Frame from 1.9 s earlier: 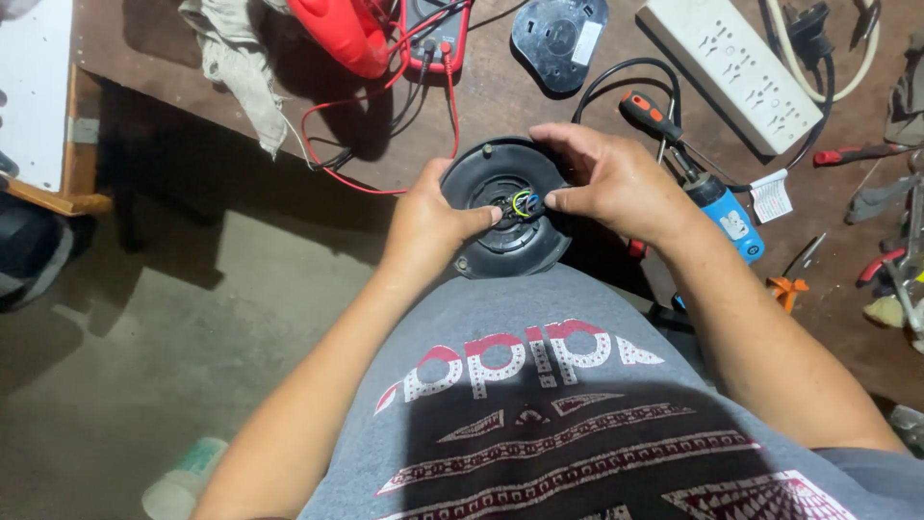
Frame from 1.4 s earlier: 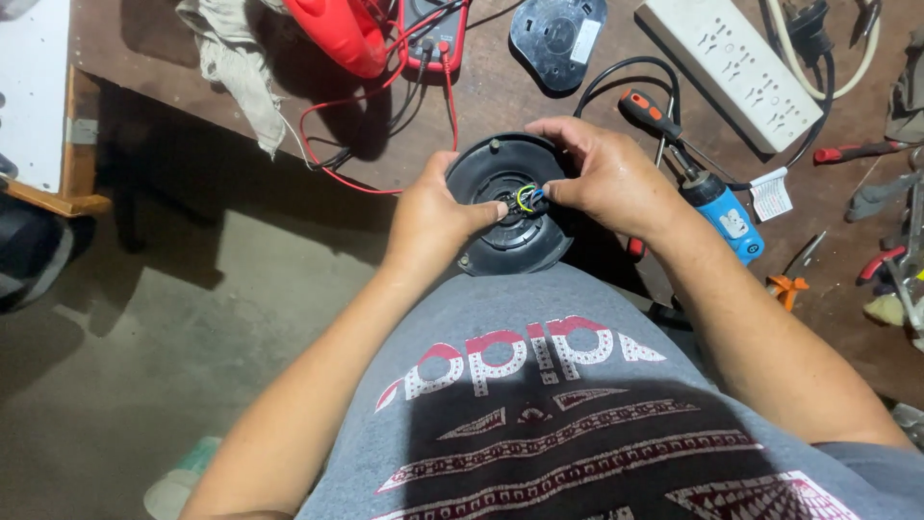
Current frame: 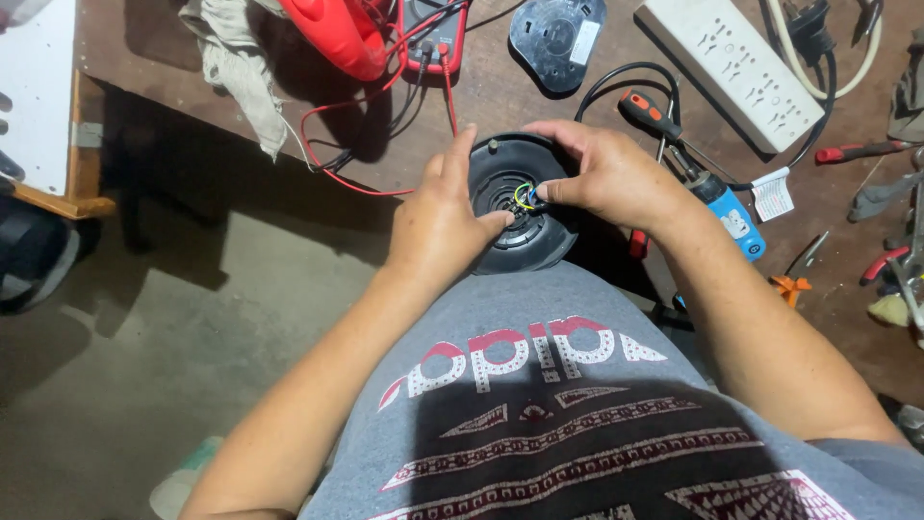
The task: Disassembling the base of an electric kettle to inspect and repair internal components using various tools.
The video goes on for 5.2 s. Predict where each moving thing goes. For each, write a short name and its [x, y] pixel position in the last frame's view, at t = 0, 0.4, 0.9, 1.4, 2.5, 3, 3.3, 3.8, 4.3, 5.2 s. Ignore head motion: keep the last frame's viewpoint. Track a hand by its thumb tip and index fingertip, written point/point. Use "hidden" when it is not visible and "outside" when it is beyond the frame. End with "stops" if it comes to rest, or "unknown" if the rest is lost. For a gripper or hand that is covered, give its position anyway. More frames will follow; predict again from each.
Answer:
round black kettle base: [515, 202] [510, 203] [516, 204] [516, 202] [511, 206] [512, 208] [510, 204] [511, 186] [508, 186] [506, 180]
black connector with coloured wires: [524, 201] [520, 201] [517, 204] [516, 199] [517, 206] [518, 209] [516, 202] [518, 175] stops
left hand: [505, 219]/[468, 125] [507, 225]/[499, 188] [511, 238]/[499, 202] [514, 235]/[490, 210] [512, 243]/[506, 186] [508, 243]/[510, 189] [509, 236]/[510, 176] [510, 191]/[485, 158] [508, 186]/[485, 165] [506, 181]/[483, 164]
right hand: [523, 198]/[509, 132] [539, 192]/[534, 136] [543, 163]/[527, 153] [540, 161]/[524, 151] [531, 203]/[508, 150] [530, 207]/[509, 154] [529, 193]/[509, 137] [533, 177]/[525, 119] [535, 178]/[544, 123] [514, 196]/[521, 168]

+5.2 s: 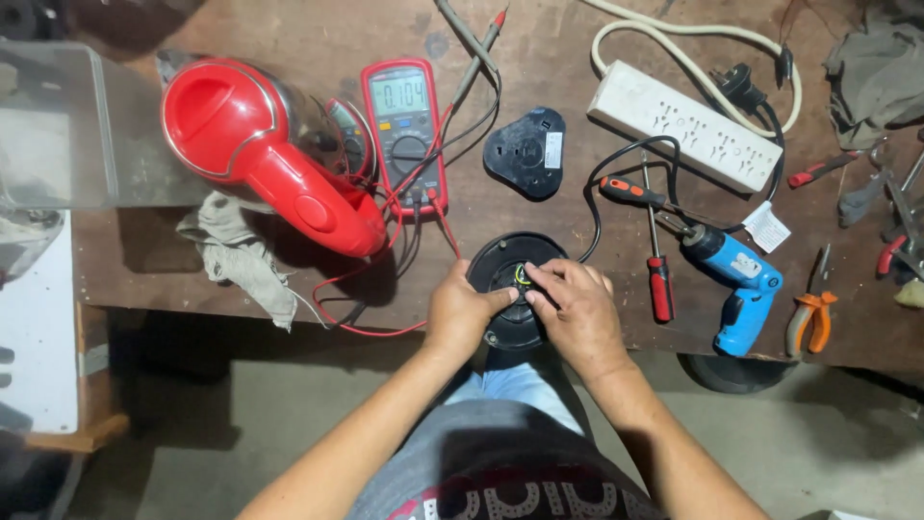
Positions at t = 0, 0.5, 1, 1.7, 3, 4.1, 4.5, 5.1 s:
round black kettle base: [517, 289] [513, 290] [513, 293] [514, 295] [522, 300] [529, 325] stops
black connector with coloured wires: [521, 283] [517, 286] [513, 291] [515, 293] [523, 297] [526, 319] stops
left hand: [519, 293]/[489, 279] [511, 294]/[486, 281] [518, 318]/[502, 279] [498, 319]/[496, 284] [518, 305]/[500, 284] [535, 322]/[514, 289] [528, 326]/[503, 300] [533, 327]/[503, 303]
right hand: [528, 302]/[528, 275] [520, 311]/[519, 273] [519, 312]/[513, 275] [523, 311]/[525, 283] [534, 311]/[545, 282] [530, 327]/[562, 294] [526, 338]/[558, 293] [527, 334]/[562, 287]

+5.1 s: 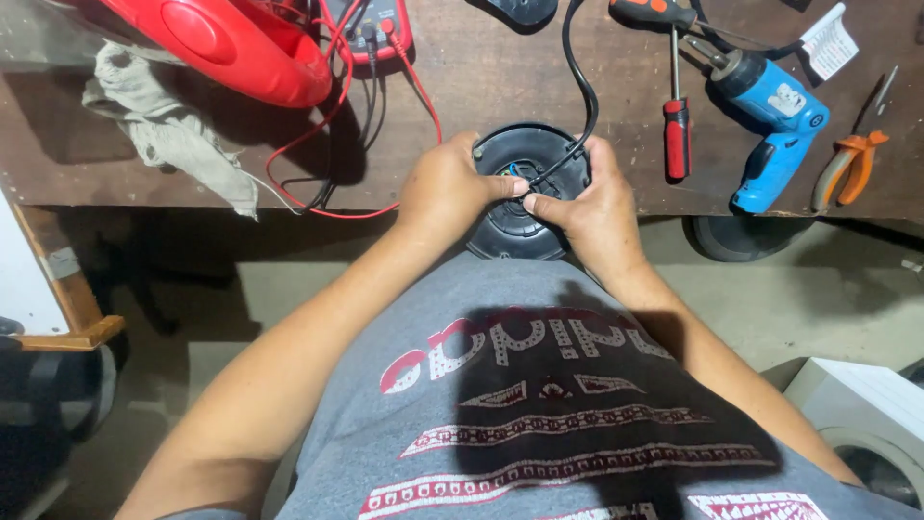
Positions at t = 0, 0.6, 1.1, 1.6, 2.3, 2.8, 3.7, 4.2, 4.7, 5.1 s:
black connector with coloured wires: [521, 188] [523, 187] [525, 187] [523, 187] [525, 176] [526, 176] [524, 172] [518, 154] stops
left hand: [526, 191]/[492, 166] [526, 184]/[505, 161] [521, 189]/[495, 159] [521, 187]/[496, 164] [534, 170]/[510, 146] [523, 163]/[503, 104] [519, 196]/[530, 143] [512, 174]/[534, 120] [498, 160]/[527, 112] [493, 161]/[537, 112]
right hand: [521, 201]/[561, 142] [518, 193]/[555, 137] [524, 207]/[557, 142] [536, 208]/[565, 131] [564, 180]/[566, 112] [575, 174]/[559, 125] [568, 180]/[564, 112] [572, 171]/[548, 130] [574, 175]/[556, 123] [570, 174]/[554, 119]

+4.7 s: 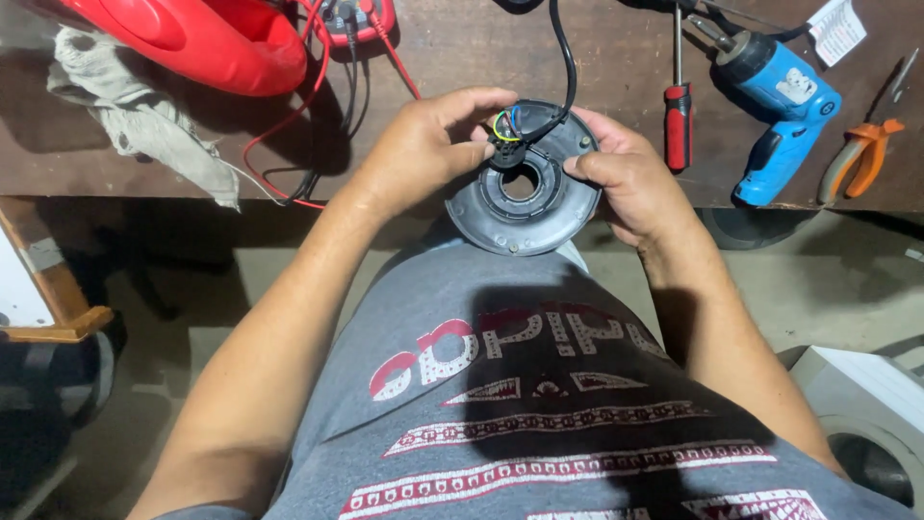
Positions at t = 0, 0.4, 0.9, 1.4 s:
round black kettle base: [523, 179] [523, 180] [522, 167] [522, 143]
left hand: [488, 154]/[517, 103] [482, 154]/[528, 103] [484, 133]/[519, 123] [489, 117]/[517, 92]
right hand: [567, 169]/[550, 113] [564, 168]/[548, 109] [558, 145]/[553, 93] [575, 117]/[583, 74]

